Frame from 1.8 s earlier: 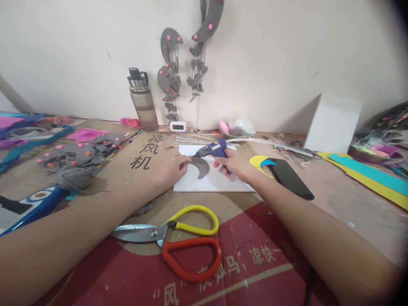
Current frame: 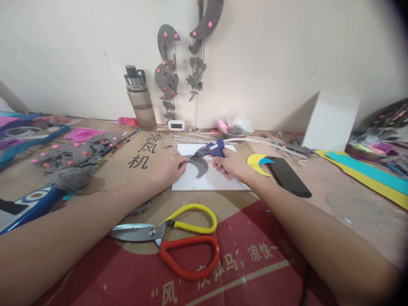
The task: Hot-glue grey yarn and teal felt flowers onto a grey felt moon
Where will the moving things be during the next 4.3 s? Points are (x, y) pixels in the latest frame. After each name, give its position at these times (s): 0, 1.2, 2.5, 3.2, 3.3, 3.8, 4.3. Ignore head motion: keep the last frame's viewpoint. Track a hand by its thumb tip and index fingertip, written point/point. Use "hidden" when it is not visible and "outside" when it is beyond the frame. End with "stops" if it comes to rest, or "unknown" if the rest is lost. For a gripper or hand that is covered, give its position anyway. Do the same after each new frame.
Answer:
left hand: (185, 163)/(190, 162) (185, 164)/(189, 163) (185, 164)/(190, 163) (185, 164)/(190, 163) (185, 164)/(190, 163) (185, 164)/(189, 164) (184, 154)/(183, 151)
right hand: (214, 160)/(214, 159) (215, 159)/(214, 158) (214, 159)/(213, 158) (215, 158)/(214, 157) (215, 159)/(214, 158) (216, 155)/(216, 154) (218, 152)/(219, 156)

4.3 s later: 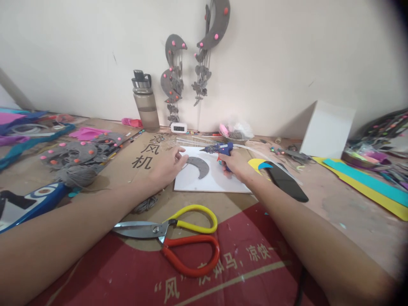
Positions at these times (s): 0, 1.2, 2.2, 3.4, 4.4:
blue hot glue gun: (221, 149) hidden (216, 156) (221, 149) (222, 152)
left hand: (187, 156)/(186, 153) (194, 157)/(195, 154) (193, 164)/(193, 164) (195, 165)/(192, 168) (194, 165)/(191, 168)
right hand: (219, 155)/(220, 159) (196, 160)/(194, 162) (221, 162)/(224, 162) (222, 166)/(220, 156) (224, 164)/(223, 160)

